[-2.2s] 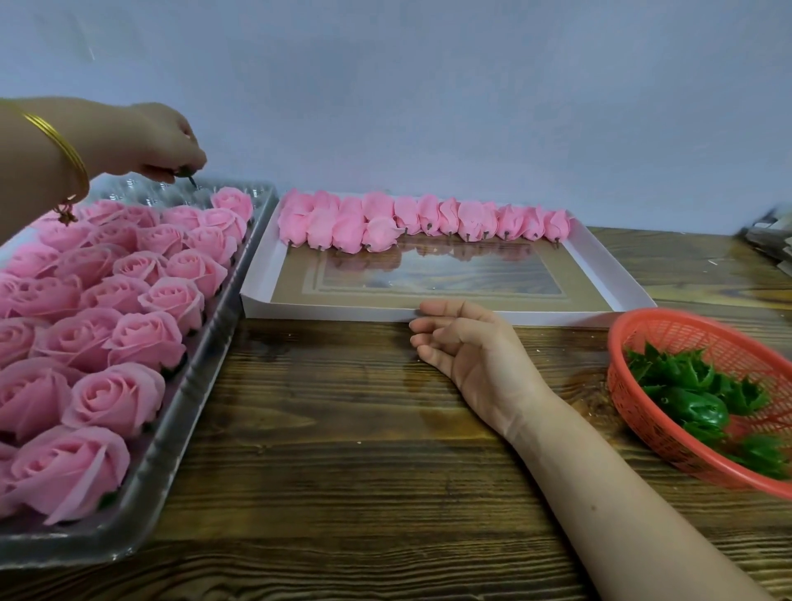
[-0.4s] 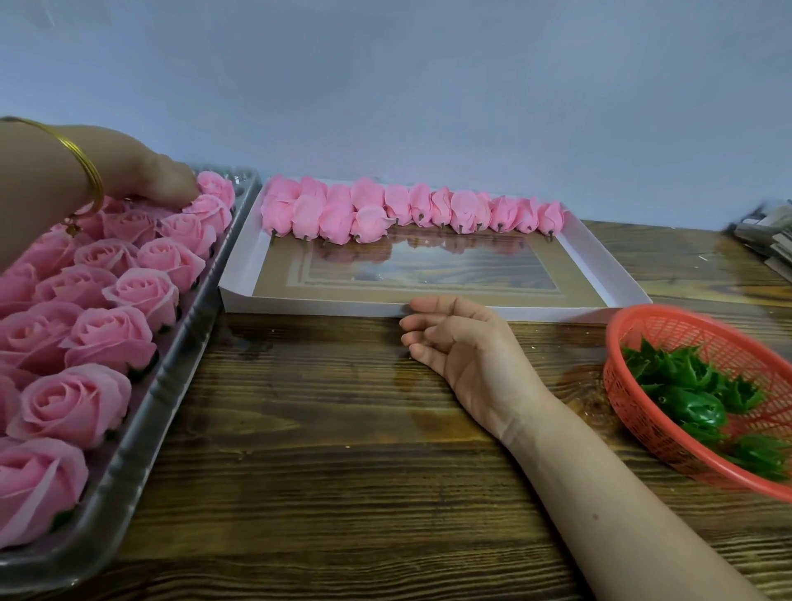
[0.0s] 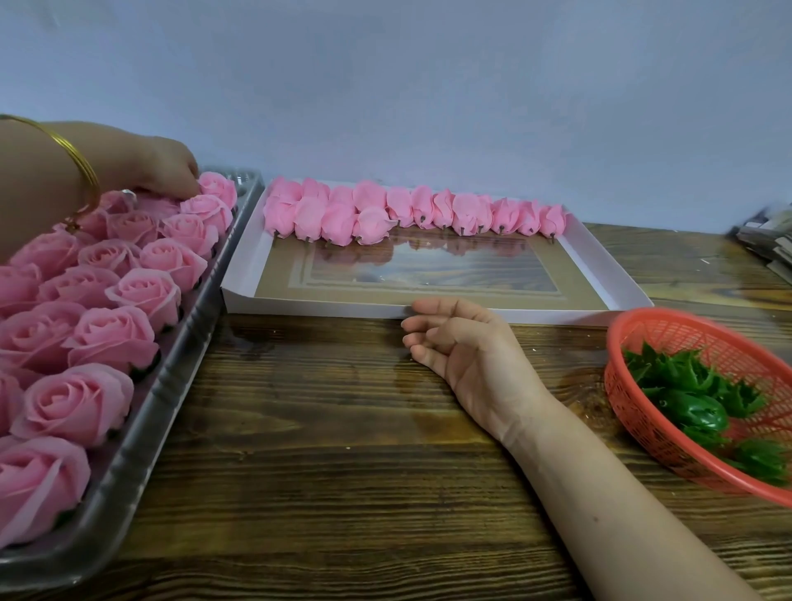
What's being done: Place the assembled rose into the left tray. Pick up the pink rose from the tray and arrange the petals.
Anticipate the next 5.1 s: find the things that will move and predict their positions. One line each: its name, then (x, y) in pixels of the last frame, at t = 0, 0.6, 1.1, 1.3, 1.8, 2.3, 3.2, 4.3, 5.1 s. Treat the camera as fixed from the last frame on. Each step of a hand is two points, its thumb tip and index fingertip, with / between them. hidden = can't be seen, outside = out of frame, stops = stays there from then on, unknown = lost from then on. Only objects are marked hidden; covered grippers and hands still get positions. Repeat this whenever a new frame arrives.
pink rose head: (372, 226) (372, 226) (372, 226) (372, 226) (372, 226) (372, 226) hidden hidden (403, 193)
left hand: (189, 195)/(182, 197) (181, 197)/(182, 195) (185, 194)/(188, 199) (183, 193)/(189, 197) (180, 202)/(191, 186) (227, 117)/(235, 111) (380, 233)/(378, 215) (373, 226)/(373, 197) (391, 205)/(385, 201)

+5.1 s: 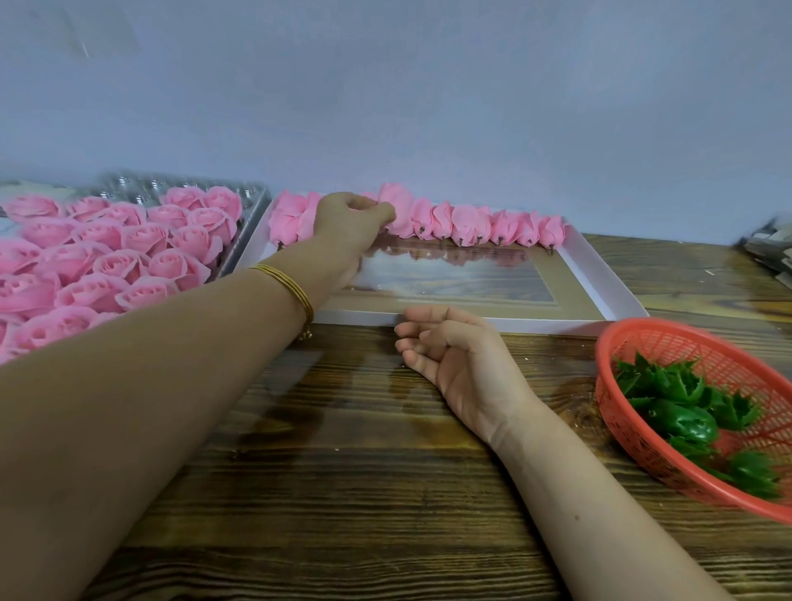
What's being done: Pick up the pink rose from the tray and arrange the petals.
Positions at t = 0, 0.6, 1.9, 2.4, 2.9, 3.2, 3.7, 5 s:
pink rose head: (395, 206) (424, 242) (408, 322) (397, 338) (404, 354) (404, 360) (374, 324) (382, 327)
left hand: (388, 217)/(382, 213) (418, 256)/(412, 255) (438, 357)/(405, 309) (435, 366)/(424, 370) (449, 369)/(442, 352) (449, 371)/(439, 360) (422, 323)/(418, 334) (434, 328)/(440, 331)
right hand: (416, 346)/(398, 316) (435, 314)/(432, 293) (405, 334)/(412, 319) (404, 349)/(388, 342) (415, 333)/(399, 322) (411, 341)/(402, 321) (400, 374)/(394, 334) (397, 380)/(393, 312)

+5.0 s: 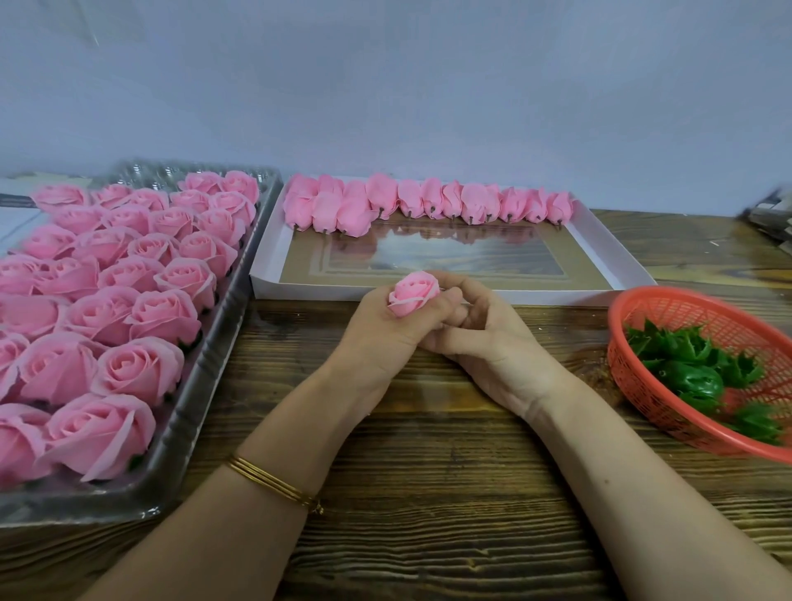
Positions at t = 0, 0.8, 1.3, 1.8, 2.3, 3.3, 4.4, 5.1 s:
pink rose head: (413, 295) (412, 296) (418, 299) (421, 314) (423, 317) (401, 293) stops
left hand: (457, 299)/(461, 302) (453, 304)/(458, 314) (458, 309)/(458, 313) (457, 312)/(463, 306) (452, 319)/(449, 323) (445, 285)/(439, 301) (453, 291)/(462, 299) (452, 281)/(447, 301)
right hand: (421, 349)/(414, 286) (417, 359)/(416, 286) (423, 358)/(414, 289) (429, 303)/(419, 281) (423, 317)/(415, 290) (397, 345)/(406, 319) (405, 347)/(397, 322) (403, 348)/(400, 326)

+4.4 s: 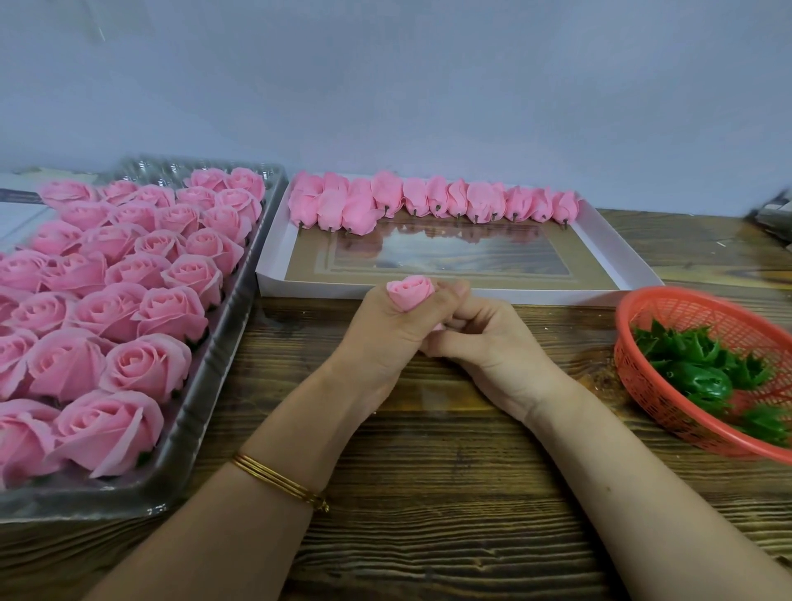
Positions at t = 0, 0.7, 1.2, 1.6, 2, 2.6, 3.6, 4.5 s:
pink rose head: (410, 294) (408, 292) (410, 292) (410, 293) (413, 298) (423, 316) (427, 319) (413, 301)
left hand: (460, 289)/(469, 298) (460, 280)/(454, 300) (457, 291)/(466, 300) (452, 288)/(461, 298) (456, 295)/(454, 300) (453, 313)/(458, 307) (456, 316)/(475, 324) (444, 287)/(429, 321)
right hand: (412, 346)/(404, 320) (410, 346)/(407, 325) (407, 346)/(403, 318) (405, 348)/(403, 302) (440, 355)/(411, 299) (428, 311)/(420, 298) (425, 319)/(421, 305) (448, 325)/(427, 302)

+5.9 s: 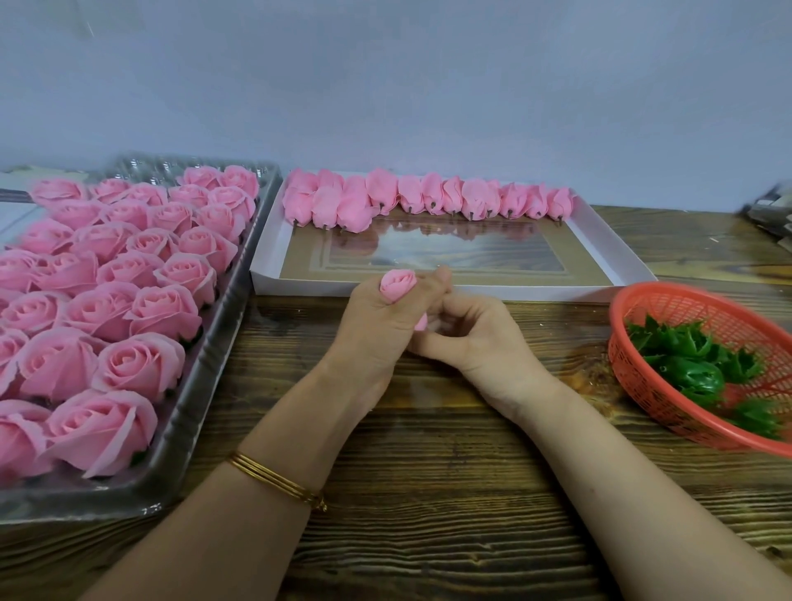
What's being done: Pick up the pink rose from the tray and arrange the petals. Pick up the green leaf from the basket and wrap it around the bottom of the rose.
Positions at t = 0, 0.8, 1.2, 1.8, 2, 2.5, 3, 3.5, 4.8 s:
pink rose head: (398, 288) (391, 285) (398, 284) (406, 293) (413, 305) (419, 306) (414, 297) (404, 291) (401, 290)
left hand: (444, 273)/(448, 289) (436, 266)/(444, 284) (440, 270)/(447, 289) (439, 281)/(427, 320) (449, 295)/(451, 320) (452, 297)/(449, 327) (447, 276)/(421, 320) (434, 269)/(418, 314) (433, 270)/(421, 311)
right hand: (399, 339)/(400, 328) (400, 336)/(402, 318) (402, 333)/(406, 338) (437, 292)/(430, 295) (420, 299)/(422, 301) (412, 305)/(419, 304) (486, 256)/(491, 254) (649, 284)/(642, 269) (695, 306)/(660, 292)

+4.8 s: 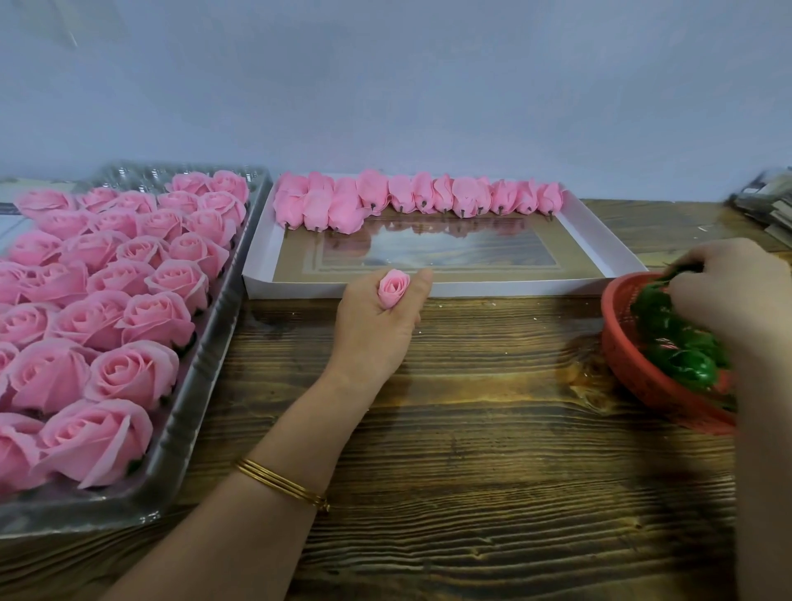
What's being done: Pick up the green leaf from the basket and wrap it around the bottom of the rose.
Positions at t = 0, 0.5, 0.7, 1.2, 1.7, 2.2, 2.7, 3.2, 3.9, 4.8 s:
pink rose head: (394, 289) (392, 288) (388, 284) (368, 277) (365, 274) (366, 272) (367, 273) (371, 275) stops
green leaf calyx: (683, 271) (708, 262) (707, 235) (464, 303) (415, 316) (404, 315) (404, 314) (406, 310) (404, 307) (405, 304)
left hand: (425, 267)/(414, 309) (425, 267)/(420, 307) (420, 264)/(421, 301) (401, 246)/(415, 290) (396, 243)/(405, 288) (396, 240)/(403, 286) (397, 240)/(407, 288) (403, 242)/(429, 275) (401, 243)/(424, 283) (407, 246)/(437, 279)
right hand: (685, 294)/(650, 282) (696, 291)/(670, 278) (658, 230)/(660, 230) (467, 289)/(437, 283) (416, 320)/(390, 309) (410, 318)/(391, 305) (414, 319)/(391, 293) (407, 328)/(391, 302) (402, 328)/(396, 299) (403, 321)/(398, 286)

